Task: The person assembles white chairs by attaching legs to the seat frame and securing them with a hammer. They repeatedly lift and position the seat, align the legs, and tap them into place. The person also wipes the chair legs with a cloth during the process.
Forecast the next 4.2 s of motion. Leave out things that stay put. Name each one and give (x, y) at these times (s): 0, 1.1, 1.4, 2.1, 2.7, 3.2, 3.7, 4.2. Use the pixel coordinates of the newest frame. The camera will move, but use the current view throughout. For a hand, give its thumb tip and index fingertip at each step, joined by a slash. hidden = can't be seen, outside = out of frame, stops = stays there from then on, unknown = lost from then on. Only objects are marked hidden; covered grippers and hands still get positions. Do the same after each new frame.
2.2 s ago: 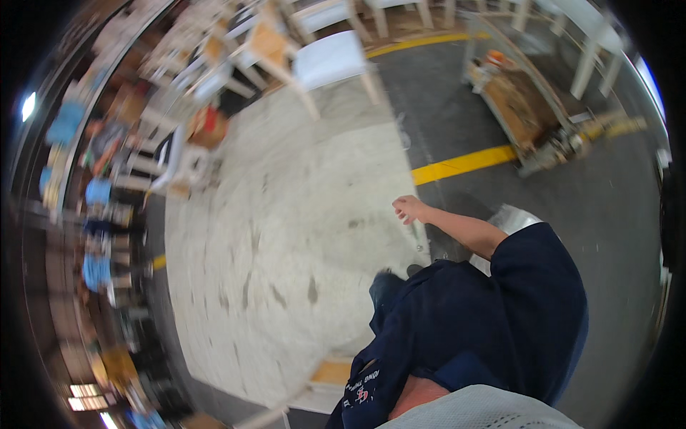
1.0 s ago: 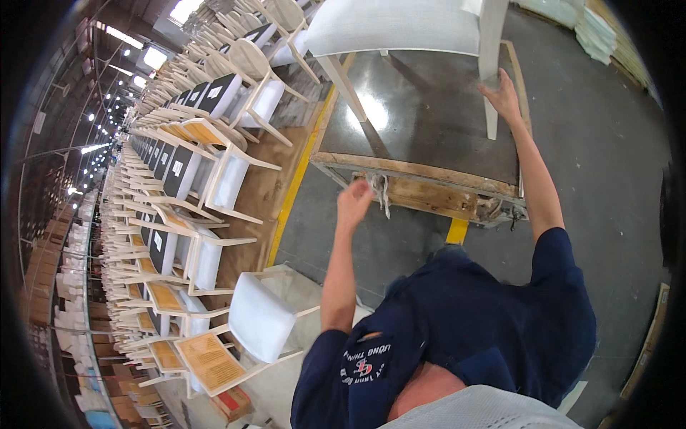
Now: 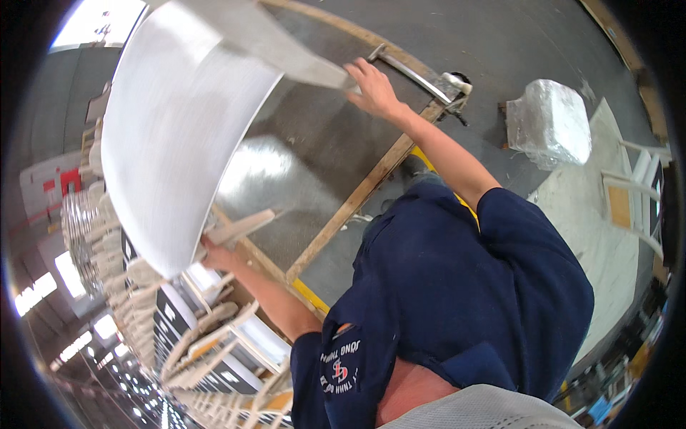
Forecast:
white wooden chair with cushioned seat: (182, 139) (98, 163) (95, 183) (199, 166) (177, 118) (193, 131) (188, 95) (189, 99)
shiny metal bar: (413, 75) (395, 168) hidden hidden hidden hidden hidden hidden
left hand: (203, 234)/(199, 238) (185, 245)/(185, 245) (189, 246)/(187, 247) (207, 228)/(198, 231) (213, 220)/(201, 228) (280, 228)/(248, 235) (220, 213)/(207, 219) (218, 213)/(207, 216)
right hand: (352, 89)/(353, 67) (403, 173)/(403, 168) (395, 172)/(395, 165) (297, 73)/(305, 46) (304, 68)/(312, 35) (310, 70)/(302, 47) (321, 49)/(321, 33) (323, 50)/(320, 34)

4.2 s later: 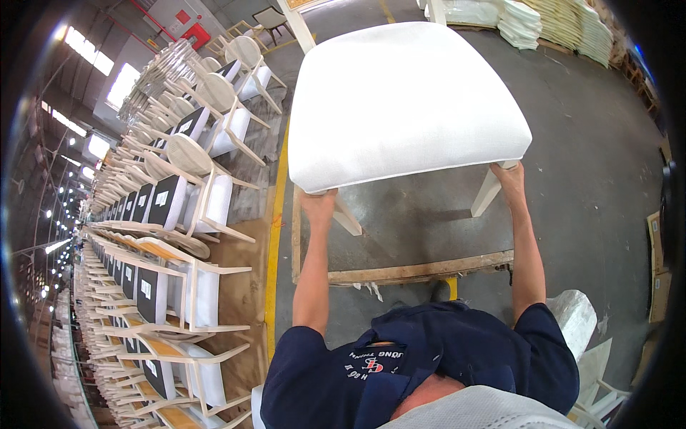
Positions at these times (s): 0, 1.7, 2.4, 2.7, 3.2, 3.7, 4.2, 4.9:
white wooden chair with cushioned seat: (402, 102) (383, 137) (452, 386) (486, 368) (599, 377) (595, 334) (606, 359) (614, 360)
left hand: (337, 182)/(322, 175) (287, 242)/(294, 222) (377, 226)/(397, 204) unknown
right hand: (491, 164)/(496, 153) (653, 185)/(647, 148) (514, 356)/(510, 342) (539, 380)/(542, 366) (558, 393)/(567, 382) (544, 380)/(547, 369) (569, 428)/(576, 427) unknown

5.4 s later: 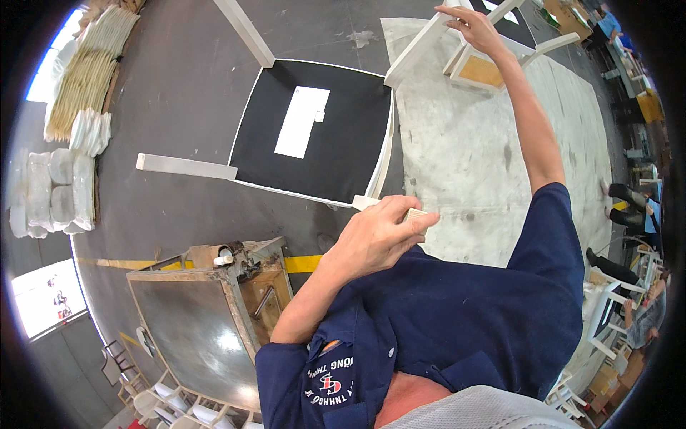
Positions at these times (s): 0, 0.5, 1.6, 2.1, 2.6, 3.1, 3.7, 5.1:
rolled cream foam applicator: (223, 258) (223, 258) hidden (283, 186) (428, 207) (424, 207) (378, 203) (331, 326)
left hand: (418, 242)/(432, 215) (419, 240)/(427, 203) (231, 259)/(226, 254) (297, 192)/(296, 172) (421, 210)/(432, 191) (419, 204)/(425, 186) (387, 198)/(389, 175) (298, 353)/(301, 350)
right hand: (447, 26)/(438, 9) (451, 18)/(456, 6) (434, 193)/(417, 191) (394, 201)/(405, 190) (380, 201)/(394, 185) (379, 202)/(393, 186) (381, 201)/(397, 187) (340, 327)/(342, 318)

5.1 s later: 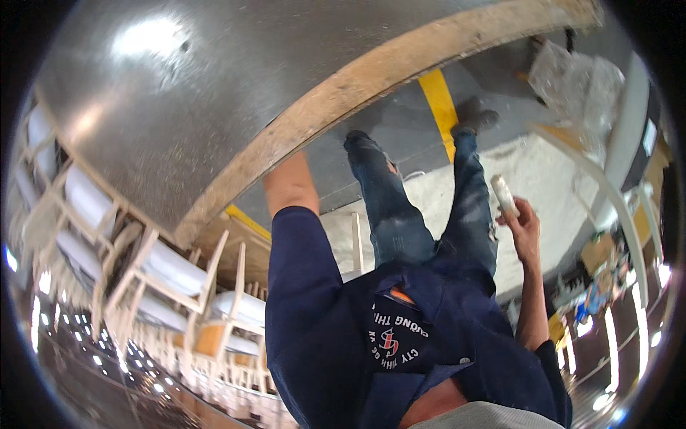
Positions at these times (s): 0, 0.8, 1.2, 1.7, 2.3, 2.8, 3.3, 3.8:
rolled cream foam applicator: (505, 197) hidden hidden (640, 242) (641, 194) (654, 197) hidden hidden
white cloth rag: hidden (612, 235) (624, 272) (614, 217) (453, 108) (312, 92) (312, 92) hidden
left hand: (263, 110)/(265, 109) (588, 266)/(610, 258) (622, 284)/(628, 272) (605, 243)/(619, 228) (422, 96)/(409, 86) (483, 103)/(474, 85) unknown
right hand: (508, 212)/(508, 200) (611, 277)/(602, 272) (630, 282)/(636, 279) (639, 251)/(648, 244) (642, 217)/(644, 197) (651, 219)/(652, 197) (649, 233)/(655, 220) (629, 270)/(629, 266)

